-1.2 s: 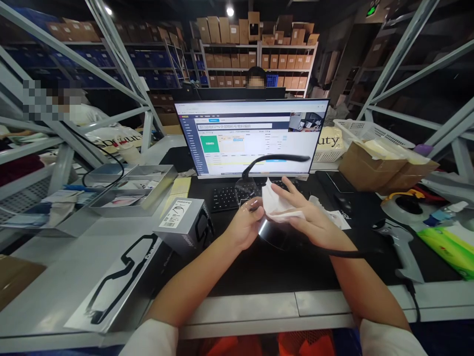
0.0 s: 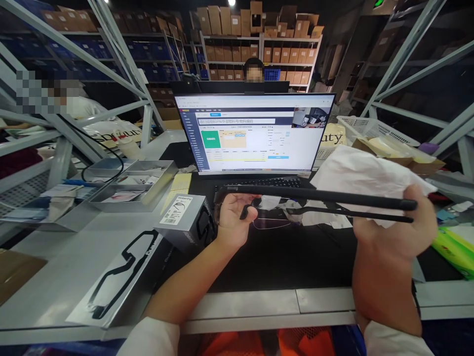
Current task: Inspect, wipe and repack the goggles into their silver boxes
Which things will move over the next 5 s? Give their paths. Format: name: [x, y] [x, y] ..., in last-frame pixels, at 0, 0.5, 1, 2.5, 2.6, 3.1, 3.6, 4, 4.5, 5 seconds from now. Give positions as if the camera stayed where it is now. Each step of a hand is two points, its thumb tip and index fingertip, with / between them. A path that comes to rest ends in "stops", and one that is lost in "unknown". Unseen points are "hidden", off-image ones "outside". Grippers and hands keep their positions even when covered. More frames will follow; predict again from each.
black-framed clear goggles: [270, 208] [263, 225] [256, 192] [270, 201] [271, 202] [242, 181] [238, 190] [245, 194] [250, 189] [256, 193]
white cleaning wipe: [367, 180] [282, 196] [273, 193] [327, 197] [312, 189] [274, 188] [312, 175] [318, 175] [321, 174] [297, 204]
left hand: [255, 209]/[250, 195] [268, 217]/[256, 202] [256, 197]/[243, 190] [259, 206]/[244, 195] [261, 208]/[245, 196] [249, 189]/[240, 184] [235, 185]/[241, 180] [243, 188]/[253, 186] [248, 191]/[249, 185] [250, 189]/[243, 183]
right hand: [412, 186]/[390, 164] [274, 241]/[267, 209] [273, 215]/[259, 197] [295, 215]/[294, 190] [295, 215]/[294, 190] [278, 206]/[267, 195] [319, 178]/[314, 168] [326, 178]/[323, 168] [340, 175]/[334, 170] [306, 188]/[303, 197]

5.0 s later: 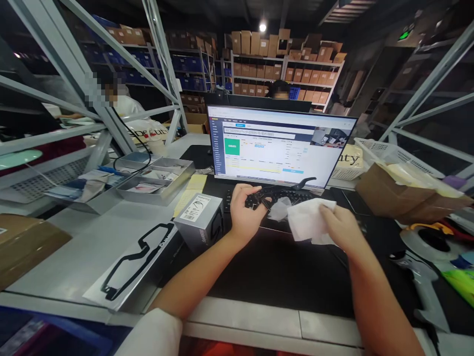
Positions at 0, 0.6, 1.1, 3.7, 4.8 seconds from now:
black-framed clear goggles: [273, 202] [275, 209] [284, 212] [265, 186] [285, 195]
white cleaning wipe: [310, 220] [286, 212] [296, 210] hidden [443, 240]
left hand: [267, 197]/[262, 191] [273, 208]/[273, 201] [273, 206]/[274, 201] [267, 188]/[257, 185] [277, 201]/[269, 193]
right hand: [321, 205]/[317, 213] [283, 229]/[278, 200] [309, 222]/[298, 193] unknown

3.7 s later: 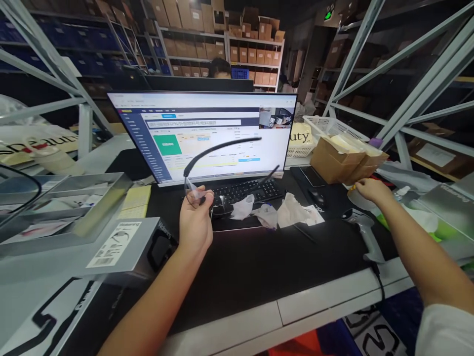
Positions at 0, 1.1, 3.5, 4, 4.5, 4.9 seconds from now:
black-framed clear goggles: [211, 190] [236, 194] [197, 195] [205, 206] [140, 217] [186, 201]
translucent plastic sleeve: [242, 208] [242, 208] hidden [261, 233] [223, 251] [231, 237]
left hand: [213, 192]/[202, 190] [229, 203]/[220, 195] [207, 202]/[195, 196] [209, 222]/[209, 204] [150, 240]/[163, 227] [193, 223]/[183, 220]

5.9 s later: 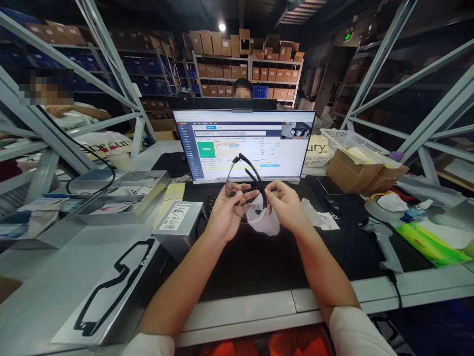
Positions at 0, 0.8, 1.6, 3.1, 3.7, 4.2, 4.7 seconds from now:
black-framed clear goggles: [244, 181] [246, 183] [241, 183] [266, 189] [260, 193] hidden hidden
translucent plastic sleeve: [264, 217] [250, 206] [243, 203] [263, 210] [254, 214] [257, 217] [265, 240]
left hand: [244, 191]/[238, 191] [242, 195]/[233, 188] [237, 193]/[228, 185] [252, 204]/[254, 200] [248, 198]/[248, 199] [246, 203]/[245, 206] [277, 210]/[280, 213]
right hand: [264, 191]/[266, 195] [270, 193]/[269, 183] [254, 207]/[251, 211] [270, 186]/[274, 193] [265, 190]/[270, 195] [271, 191]/[278, 197] [268, 220]/[264, 218]

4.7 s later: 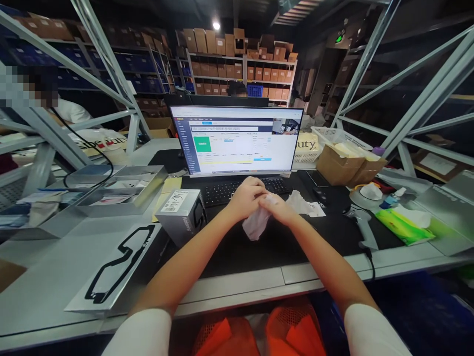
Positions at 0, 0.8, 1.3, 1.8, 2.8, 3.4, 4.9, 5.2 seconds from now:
translucent plastic sleeve: [256, 221] [297, 212] [278, 208] [274, 220] [278, 193] [267, 211] [256, 196] [259, 197]
grey pouch with blue drawstring: hidden [280, 193] [254, 202] [254, 211] [264, 222] [254, 216] [245, 217] [247, 220]
left hand: [266, 195]/[269, 198] [280, 187]/[279, 192] [254, 177]/[265, 179] [248, 192]/[257, 188] [262, 218]/[269, 209] [257, 225]/[271, 205] [239, 199]/[248, 186] [243, 206]/[254, 187]
right hand: [258, 202]/[255, 202] [294, 188]/[288, 194] [274, 181]/[266, 190] [268, 196]/[273, 212] [319, 171]/[302, 183] [281, 212]/[271, 218] [262, 190]/[261, 200] [267, 188]/[260, 196]

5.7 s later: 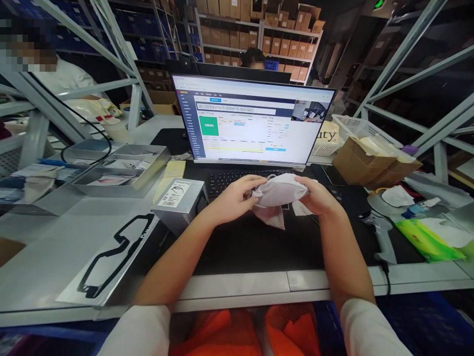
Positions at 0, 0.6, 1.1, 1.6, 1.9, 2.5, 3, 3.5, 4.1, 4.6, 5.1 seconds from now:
translucent plastic sleeve: [280, 190] [269, 199] [275, 190] [271, 203] [269, 209] [267, 221] hidden hidden hidden hidden hidden
grey pouch with blue drawstring: [270, 216] [241, 220] [257, 204] [259, 222] [262, 224] [266, 229] [271, 228] [284, 239] [304, 216] [321, 200] [299, 239]
black goggles case: [263, 203] [263, 203] [263, 203] [263, 203] [263, 203] [263, 203] [263, 203] [263, 203] [274, 197] [278, 217] [260, 245]
left hand: [257, 198]/[269, 181] [253, 188]/[255, 172] [258, 185]/[256, 179] [257, 192]/[249, 203] [273, 198]/[265, 210] [262, 215]/[253, 214] [265, 219]/[247, 224] [313, 204]/[298, 219] [265, 196]/[258, 199] [268, 236]/[261, 246] [255, 251]/[257, 234]
right hand: [293, 176]/[285, 180] [281, 183]/[276, 188] [284, 180]/[280, 191] [279, 192]/[286, 209] [268, 208]/[271, 213] [270, 240]/[269, 211] [306, 214]/[317, 227] [284, 220]/[280, 208] [315, 203]/[316, 204] [350, 195]/[347, 201] [324, 243]/[327, 236]

